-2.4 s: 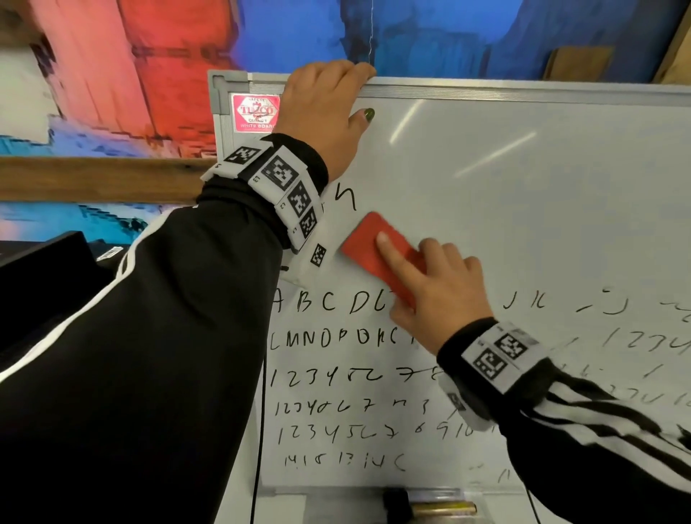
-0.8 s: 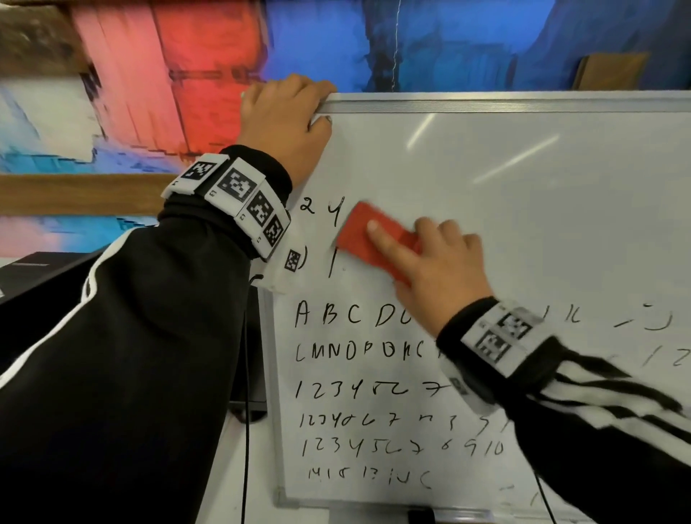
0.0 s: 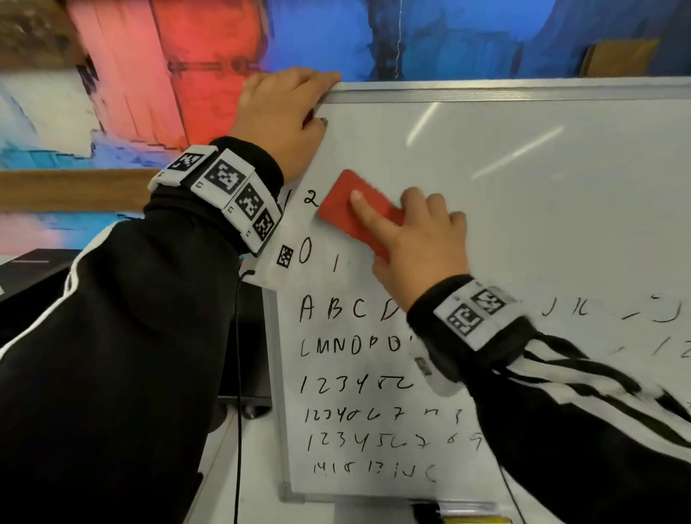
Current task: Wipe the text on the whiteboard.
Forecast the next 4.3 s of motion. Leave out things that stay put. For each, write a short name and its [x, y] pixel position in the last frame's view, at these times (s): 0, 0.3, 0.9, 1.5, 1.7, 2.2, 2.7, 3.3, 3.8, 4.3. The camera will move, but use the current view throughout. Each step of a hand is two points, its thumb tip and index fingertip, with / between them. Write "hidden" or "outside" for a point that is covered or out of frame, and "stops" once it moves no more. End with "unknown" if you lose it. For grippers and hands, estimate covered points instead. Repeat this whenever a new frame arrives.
red whiteboard eraser: [363, 214] [389, 233] [328, 215] [342, 289] [387, 223] [374, 225] [380, 262] [344, 355] [380, 328] [405, 311]
left hand: [317, 117]/[332, 71] [321, 118]/[332, 73] [322, 114]/[333, 75] [328, 124]/[331, 72] [329, 130]/[330, 74] [331, 128]/[330, 75] stops
right hand: [383, 257]/[361, 196] [405, 275]/[385, 215] [353, 250]/[321, 195] [371, 313]/[330, 272] [405, 264]/[387, 202] [397, 267]/[371, 208] [407, 291]/[373, 244] [366, 377]/[327, 342] [404, 357]/[374, 311] [420, 347]/[400, 294]

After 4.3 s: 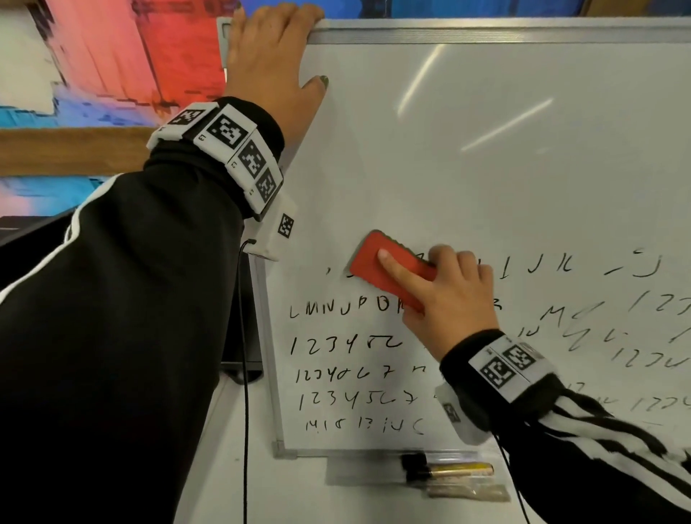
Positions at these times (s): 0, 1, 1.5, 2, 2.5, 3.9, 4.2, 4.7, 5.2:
red whiteboard eraser: [394, 270] [384, 291] [368, 288] [392, 297] [424, 293] [535, 285] [510, 294] [485, 289] [529, 290]
left hand: [320, 76]/[312, 15] [321, 76]/[309, 24] [320, 75]/[308, 19] [325, 76]/[302, 36] [324, 77]/[298, 44] [500, 68]/[471, 34] [506, 70]/[477, 29] [503, 73]/[479, 28] [502, 75]/[469, 42]
right hand: [409, 306]/[389, 252] [404, 322]/[376, 273] [389, 318]/[357, 271] [404, 335]/[384, 282] [430, 331]/[420, 274] [523, 320]/[536, 262] [515, 328]/[509, 273] [495, 321]/[479, 270] [529, 327]/[529, 270]

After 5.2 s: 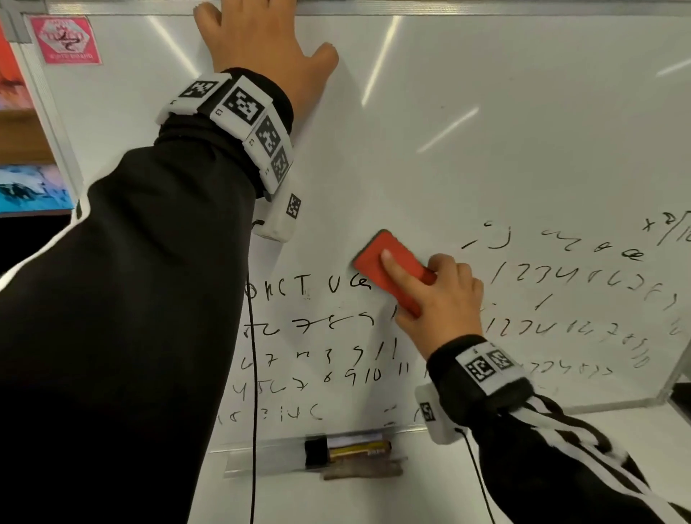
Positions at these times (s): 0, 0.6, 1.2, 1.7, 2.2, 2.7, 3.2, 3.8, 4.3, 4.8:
red whiteboard eraser: [395, 271] [302, 283] [325, 280] [464, 262] [525, 256] [503, 261] [515, 261] [523, 267] [548, 255] [598, 265]
left hand: [318, 44]/[287, 7] [315, 46]/[289, 3] [314, 45]/[288, 7] [378, 36]/outside [488, 42]/outside [484, 40]/[449, 19] [477, 48]/[449, 19] [483, 49]/[447, 12] [482, 52]/[450, 9] [493, 43]/[453, 8]
right hand: [400, 307]/[391, 250] [318, 318]/[288, 268] [333, 316]/[317, 260] [457, 296]/[464, 239] [511, 287]/[533, 232] [495, 295]/[506, 237] [502, 297]/[515, 238] [517, 301]/[527, 245] [542, 287]/[553, 232] [582, 294]/[605, 238]

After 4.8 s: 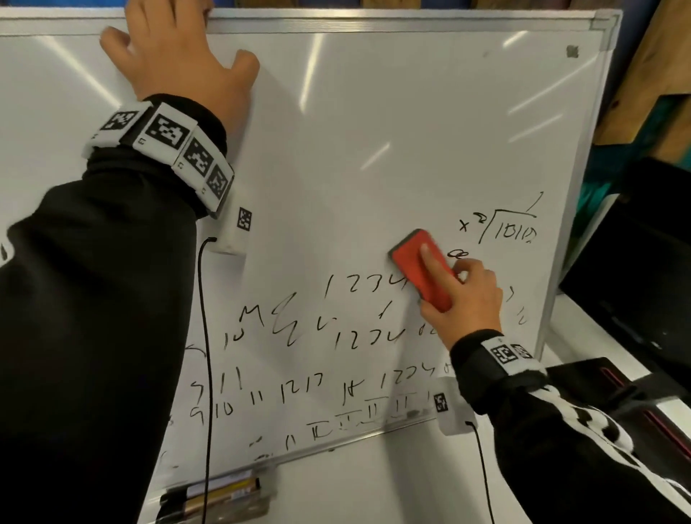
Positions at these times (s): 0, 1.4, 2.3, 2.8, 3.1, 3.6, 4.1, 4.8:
red whiteboard eraser: [425, 270] [413, 275] [431, 289] [457, 293] [485, 246] [463, 275] [465, 281] [510, 237]
left hand: [237, 56]/[200, 19] [372, 311]/[367, 233] [374, 317]/[377, 239] [395, 296]/[387, 238] [387, 294]/[378, 238] [386, 295]/[378, 239] [382, 297]/[375, 241] [383, 301]/[373, 245]
right hand: [418, 299]/[424, 244] [413, 308]/[412, 253] [424, 315]/[436, 262] [442, 318]/[471, 264] [465, 271]/[506, 217] [445, 298]/[479, 244] [444, 302]/[480, 250] [483, 253]/[532, 206]

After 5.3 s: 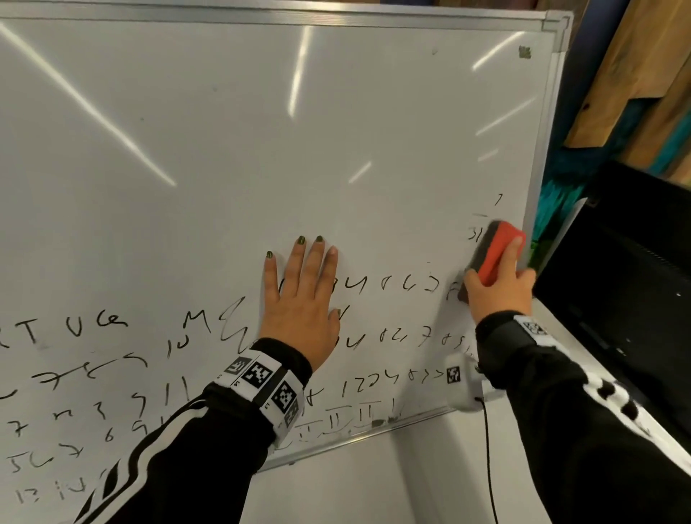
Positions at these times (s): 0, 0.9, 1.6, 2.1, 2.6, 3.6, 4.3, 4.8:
red whiteboard eraser: [494, 260] [459, 279] [473, 245] [502, 236] [402, 306] [195, 333] [136, 334] [93, 339]
left hand: [335, 309]/[327, 251] [328, 310]/[323, 251] [317, 312]/[310, 249] [329, 324]/[315, 254] [303, 347]/[291, 272] [121, 427]/[83, 347] [71, 428]/[36, 350] [28, 437]/outside
right hand: [469, 267]/[520, 234] [434, 286]/[485, 254] [448, 253]/[501, 220] [475, 240]/[530, 212] [378, 328]/[412, 273] [218, 363]/[173, 314] [160, 370]/[108, 322] [119, 377]/[67, 328]

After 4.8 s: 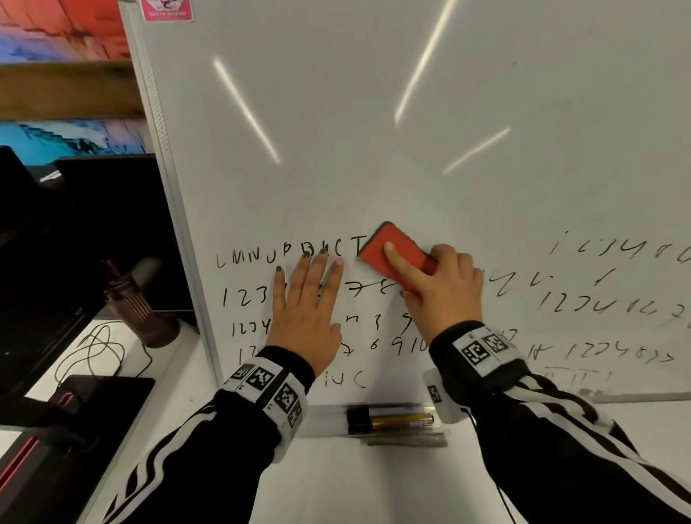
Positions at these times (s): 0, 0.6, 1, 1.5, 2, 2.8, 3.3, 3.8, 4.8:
red whiteboard eraser: [401, 258] [364, 258] [388, 260] [371, 264] [332, 264] [278, 263] [260, 271] [252, 256] [254, 291]
left hand: [334, 328]/[335, 262] [305, 325]/[300, 258] [299, 331]/[285, 260] [274, 333]/[253, 266] [229, 313]/[180, 268] [195, 285]/[195, 274] [199, 279]/[200, 282] [198, 283]/[198, 285] [193, 287]/[196, 283]
right hand: [407, 294]/[393, 244] [374, 289]/[353, 243] [397, 290]/[379, 244] [381, 293]/[360, 248] [349, 288]/[321, 247] [304, 288]/[264, 253] [287, 291]/[248, 265] [281, 280]/[243, 252] [277, 310]/[243, 287]

